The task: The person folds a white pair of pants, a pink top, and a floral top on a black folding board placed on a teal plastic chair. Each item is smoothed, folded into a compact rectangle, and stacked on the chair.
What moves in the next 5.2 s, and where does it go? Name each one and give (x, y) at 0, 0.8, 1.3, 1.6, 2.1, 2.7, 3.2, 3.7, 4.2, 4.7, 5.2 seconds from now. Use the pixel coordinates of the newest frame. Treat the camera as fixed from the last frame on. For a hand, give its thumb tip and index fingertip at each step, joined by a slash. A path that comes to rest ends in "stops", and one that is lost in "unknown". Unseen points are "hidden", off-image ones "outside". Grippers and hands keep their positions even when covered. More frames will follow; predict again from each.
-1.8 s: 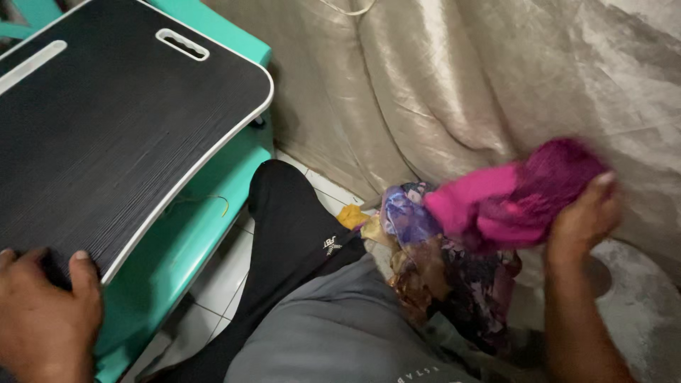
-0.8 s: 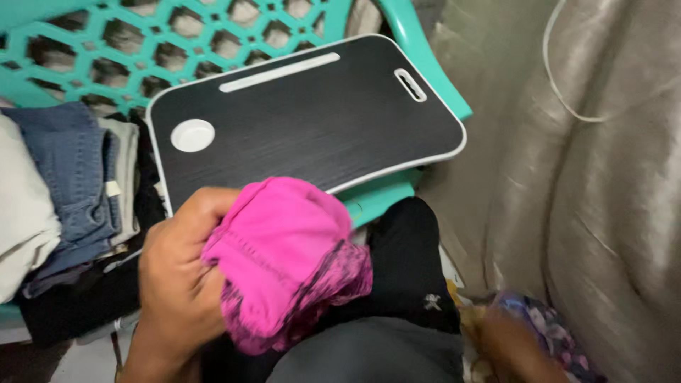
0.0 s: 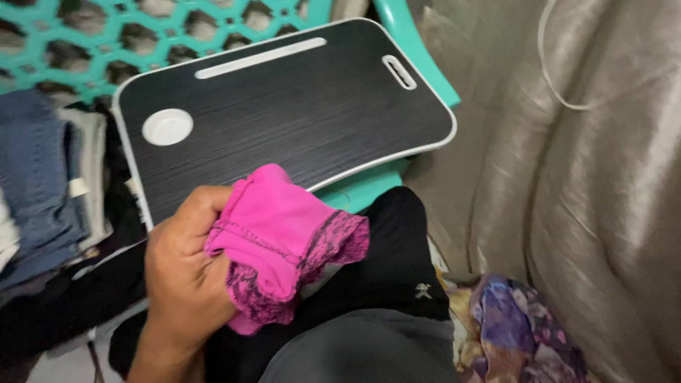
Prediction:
pink mottled athletic shorts: (282, 245) (298, 232) (317, 241) (309, 240) (311, 223) (308, 221) (248, 122) (303, 15) (236, 134) (243, 135) (251, 136)
multicolored floral top: (511, 335) (511, 335) (534, 353) (540, 366) (533, 344) hidden hidden hidden hidden hidden hidden
left hand: (258, 224)/(252, 200) (280, 205)/(284, 184) (293, 215)/(293, 199) (295, 208)/(292, 194) (295, 206)/(286, 196) (308, 181)/(285, 173) (108, 105)/(96, 85) (47, 101)/(14, 70) (200, 157)/(172, 132) (196, 189)/(175, 177) (149, 194)/(140, 182)
right hand: (462, 265)/(462, 245) outside/(489, 374) outside/(483, 361) (477, 380)/(485, 358) outside/(537, 368) (328, 216)/(324, 163) outside/(371, 12) outside (316, 71)/(311, 52) (327, 203)/(306, 163) (361, 136)/(353, 123)

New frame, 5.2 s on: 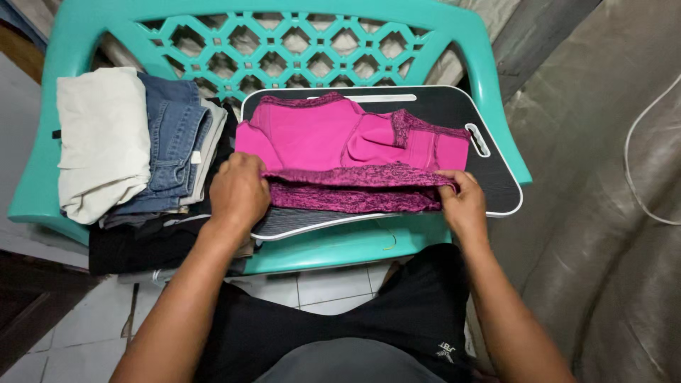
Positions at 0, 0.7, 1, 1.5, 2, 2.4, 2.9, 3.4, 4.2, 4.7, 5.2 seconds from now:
pink mottled athletic shorts: (351, 157) (367, 176) (366, 183) (341, 175) (343, 177) (343, 183) (338, 176) (345, 167) (334, 171) (334, 171) (337, 164)
left hand: (260, 179)/(258, 168) (287, 167)/(297, 165) (290, 151)/(295, 174) (383, 175)/(388, 152) (373, 180)/(375, 180) (373, 179)/(376, 178) (376, 183)/(375, 165) (379, 172)/(377, 170) (326, 107)/(334, 110) (338, 111)/(346, 117) (320, 112)/(349, 122)
right hand: (442, 185)/(439, 172) (457, 174)/(450, 160) (451, 171)/(440, 159) (395, 183)/(392, 171) (401, 177)/(397, 166) (410, 163)/(397, 158) (407, 152)/(401, 141) (409, 110)/(406, 99) (380, 142)/(364, 147) (358, 174)/(351, 169) (370, 160)/(357, 143)

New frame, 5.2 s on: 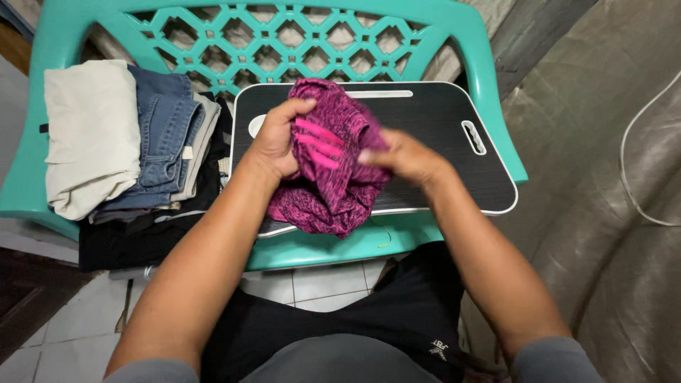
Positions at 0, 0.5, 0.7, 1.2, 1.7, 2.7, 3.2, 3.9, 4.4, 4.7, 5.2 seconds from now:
pink mottled athletic shorts: (330, 160) (340, 167) (342, 168) (347, 152) (340, 163) (351, 155) (348, 166) (346, 158) (345, 162) (347, 140) (342, 154)
left hand: (312, 106)/(341, 117) (319, 98)/(341, 110) (320, 94)/(347, 103) (313, 79)/(330, 92) (289, 97)/(301, 100) (325, 153)/(326, 147) (338, 141)/(352, 140) (330, 136)/(336, 139) (330, 176)/(345, 159) (327, 138)/(340, 130) (313, 129)/(337, 132)
right hand: (363, 156)/(350, 138) (388, 115)/(375, 124) (413, 92)/(402, 104) (400, 120)/(396, 117) (391, 152)/(378, 144) (368, 145)/(359, 130) (362, 135)/(359, 129) (381, 109)/(381, 119) (368, 127)/(371, 130) (365, 134)/(389, 111) (346, 142)/(351, 120)

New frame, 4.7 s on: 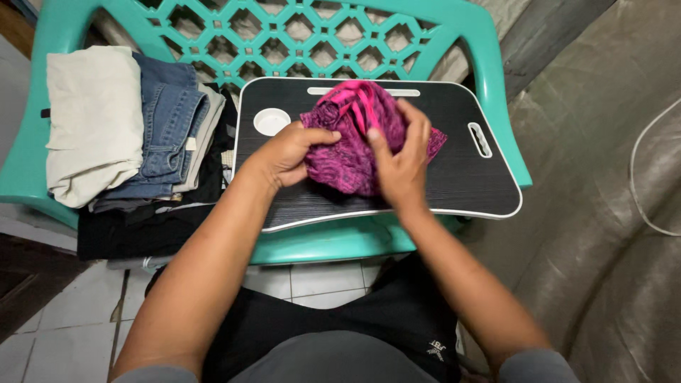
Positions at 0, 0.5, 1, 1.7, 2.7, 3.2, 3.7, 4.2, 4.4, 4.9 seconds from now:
pink mottled athletic shorts: (356, 138) (350, 152) (358, 147) (357, 125) (374, 149) (356, 127) (361, 165) (342, 164) (367, 173) (372, 145)
left hand: (337, 136)/(349, 128) (323, 126)/(347, 130) (342, 125)/(357, 122) (322, 133)/(336, 116) (379, 161)/(371, 167) (296, 63)/(306, 57) (373, 134)/(373, 91) (361, 161)/(365, 137) (356, 166)/(353, 143) (277, 89)/(271, 77)
right hand: (375, 133)/(401, 110) (355, 141)/(360, 118) (368, 138)/(347, 143) (401, 112)/(399, 80) (416, 122)/(420, 98) (437, 117)/(435, 108) (370, 143)/(383, 107) (368, 169)/(362, 132) (394, 129)/(395, 116) (435, 127)/(419, 128)

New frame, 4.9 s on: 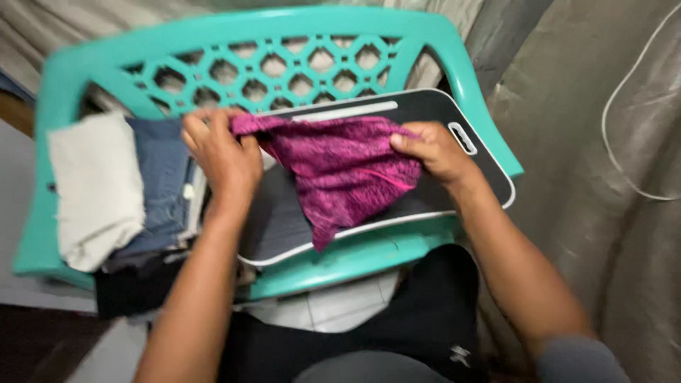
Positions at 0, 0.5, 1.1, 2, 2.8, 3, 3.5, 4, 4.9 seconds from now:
pink mottled athletic shorts: (343, 165) (339, 164) (319, 171) (328, 156) (338, 170) (341, 148) (377, 46) (331, 151) (317, 163)
left hand: (245, 128)/(237, 118) (290, 148)/(281, 155) (205, 124)/(204, 118) (278, 191)/(272, 184) (236, 170)/(236, 151) (206, 149)/(203, 130) (236, 51)/(236, 39) (340, 230)/(342, 174) (303, 216)/(302, 200)
right hand: (396, 138)/(384, 141) (388, 114)/(378, 112) (407, 155)/(426, 140) (372, 185)/(371, 158) (437, 148)/(436, 131) (467, 116)/(469, 104) (524, 58)/(519, 39) (342, 225)/(351, 194) (396, 224)/(397, 215)

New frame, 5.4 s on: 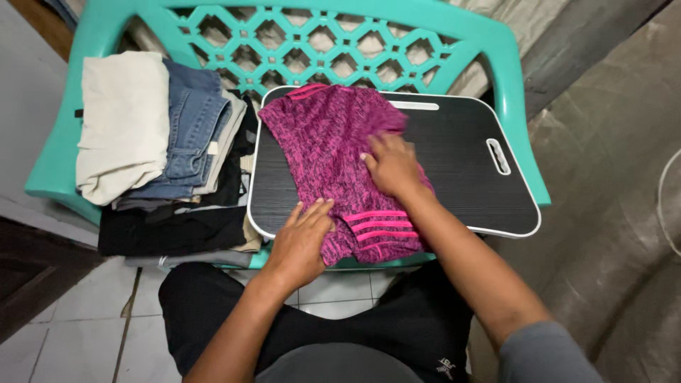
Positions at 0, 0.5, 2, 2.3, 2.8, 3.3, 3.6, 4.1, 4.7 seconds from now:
pink mottled athletic shorts: (343, 168) (368, 167) (428, 54) (376, 178) (366, 172) (369, 171) (372, 165) (373, 176) (371, 167)
left hand: (321, 248)/(329, 230) (345, 223)/(350, 205) (335, 50)/(332, 23) (309, 241)/(312, 220) (335, 149)/(319, 122) (320, 106)/(303, 90) (328, 190)/(321, 169) (316, 248)/(334, 216) (305, 225)/(305, 211)
right hand: (369, 154)/(383, 136) (404, 229)/(430, 188) (594, 106)/(607, 83) (427, 275)/(421, 256) (417, 178)/(423, 159) (425, 125)/(431, 120) (459, 193)/(457, 193) (407, 253)/(407, 236) (450, 274)/(443, 240)

